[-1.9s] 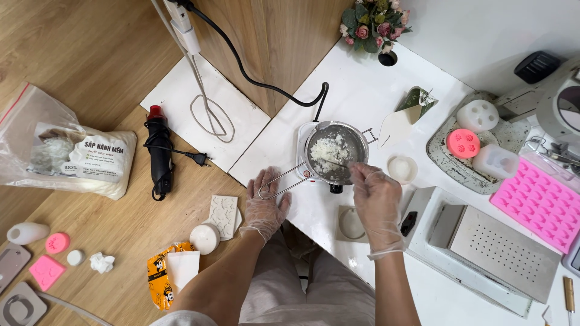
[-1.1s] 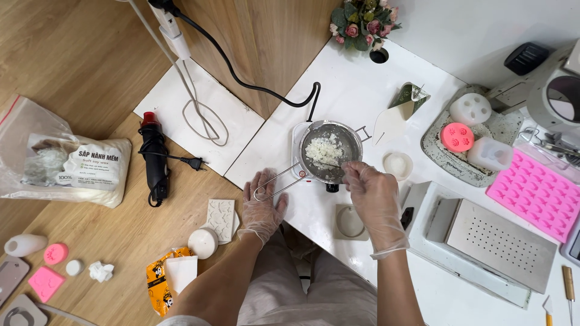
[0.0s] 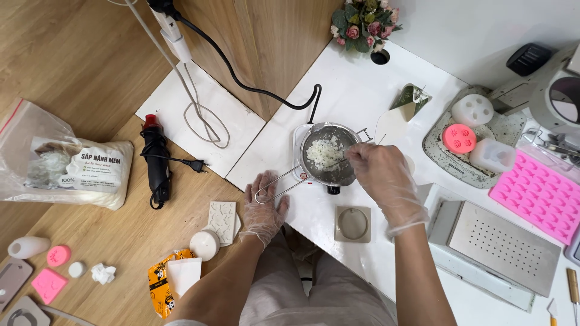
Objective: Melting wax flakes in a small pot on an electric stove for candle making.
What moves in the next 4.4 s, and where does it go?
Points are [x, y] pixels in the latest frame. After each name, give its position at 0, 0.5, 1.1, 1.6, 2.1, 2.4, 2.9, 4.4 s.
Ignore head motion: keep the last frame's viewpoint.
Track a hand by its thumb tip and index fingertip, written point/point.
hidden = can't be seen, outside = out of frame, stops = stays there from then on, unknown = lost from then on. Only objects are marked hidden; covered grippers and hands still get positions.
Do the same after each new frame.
thin gold metal spoon: [345, 159] [355, 161] [347, 151] [357, 156] [350, 155] [355, 159] [348, 164] [351, 147]
right hand: [355, 163]/[348, 159] [362, 164]/[353, 156] [357, 160]/[350, 157] [364, 158]/[357, 155] [362, 158]/[356, 153] [366, 160]/[358, 153] [357, 165]/[350, 160] [361, 160]/[353, 153]

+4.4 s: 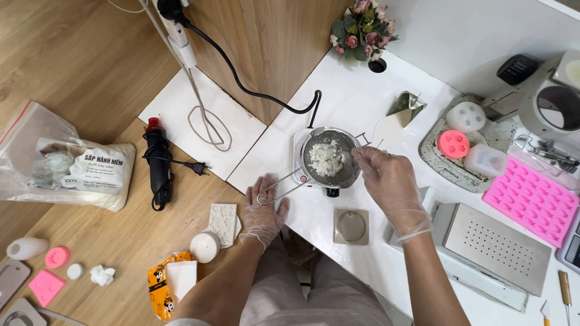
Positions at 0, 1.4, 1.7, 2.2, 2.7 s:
small steel melting pot with wire handle: [331, 158] [331, 158] [331, 158] [336, 165] [338, 175]
thin gold metal spoon: [352, 152] [357, 149] [352, 144] [355, 146] [345, 167]
left hand: [288, 203]/[276, 180] [274, 208]/[260, 182] [302, 189]/[287, 157] [300, 193]/[290, 163] [296, 199]/[276, 155]
right hand: [361, 165]/[353, 158] [364, 154]/[362, 152] [356, 150]/[355, 149] [360, 153]/[356, 150] [349, 173]/[346, 167]

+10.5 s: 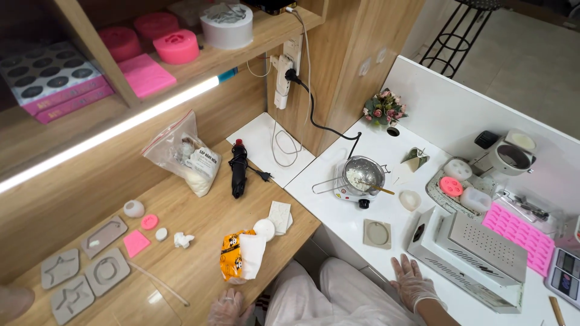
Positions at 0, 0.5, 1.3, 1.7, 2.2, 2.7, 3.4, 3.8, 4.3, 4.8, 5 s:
thin gold metal spoon: [381, 189] [381, 189] [381, 189] [381, 189] [381, 189] [381, 189] [381, 189] [381, 189] [381, 189] [361, 193] [370, 188]
left hand: [252, 304]/[239, 297] [256, 312]/[241, 309] [248, 314]/[233, 308] [247, 313]/[232, 307] [296, 240]/[299, 226] [308, 233]/[312, 218] [317, 231]/[312, 217] [317, 228]/[311, 213] [314, 228]/[310, 215] [311, 232]/[310, 219] [312, 232]/[310, 220]
right hand: [393, 280]/[395, 261] [398, 285]/[399, 263] [391, 286]/[394, 264] [391, 286]/[395, 263] [385, 282]/[391, 261] [384, 296]/[392, 270] [382, 293]/[390, 267] [383, 289]/[392, 266] [382, 211]/[403, 200] [373, 185]/[369, 181] [379, 182]/[375, 178]

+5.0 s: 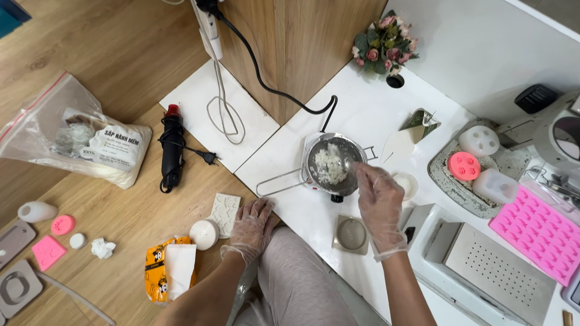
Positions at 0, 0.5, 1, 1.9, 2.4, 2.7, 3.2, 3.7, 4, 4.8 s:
thin gold metal spoon: [352, 168] [360, 173] [355, 169] [357, 181] [353, 173] [343, 176] [342, 172] [339, 175] [336, 175] [347, 166]
right hand: [357, 171]/[352, 165] [365, 176]/[360, 170] [360, 174]/[354, 169] [364, 187]/[357, 181] [363, 181]/[357, 176] [353, 186]/[347, 180] [348, 181]/[344, 176] [350, 176]/[344, 169] [348, 177]/[341, 172] [352, 176]/[348, 170]

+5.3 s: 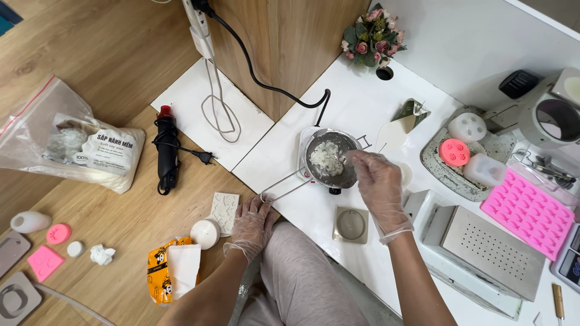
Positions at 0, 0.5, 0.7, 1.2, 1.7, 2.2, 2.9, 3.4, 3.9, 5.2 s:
thin gold metal spoon: [346, 156] [356, 181] [343, 173] [347, 158] [354, 140] [357, 142] [343, 151] [353, 156] [365, 159] [361, 146]
left hand: [272, 216]/[272, 202] [247, 205]/[239, 187] [294, 196]/[285, 164] [291, 178]/[289, 154] stops
right hand: [351, 162]/[346, 159] [364, 181]/[360, 174] [349, 177]/[342, 174] [356, 158]/[351, 154] [358, 148]/[354, 143] [361, 146]/[357, 143] [358, 143]/[349, 141] [361, 153]/[353, 151] [370, 151]/[367, 153] [365, 148]/[360, 150]

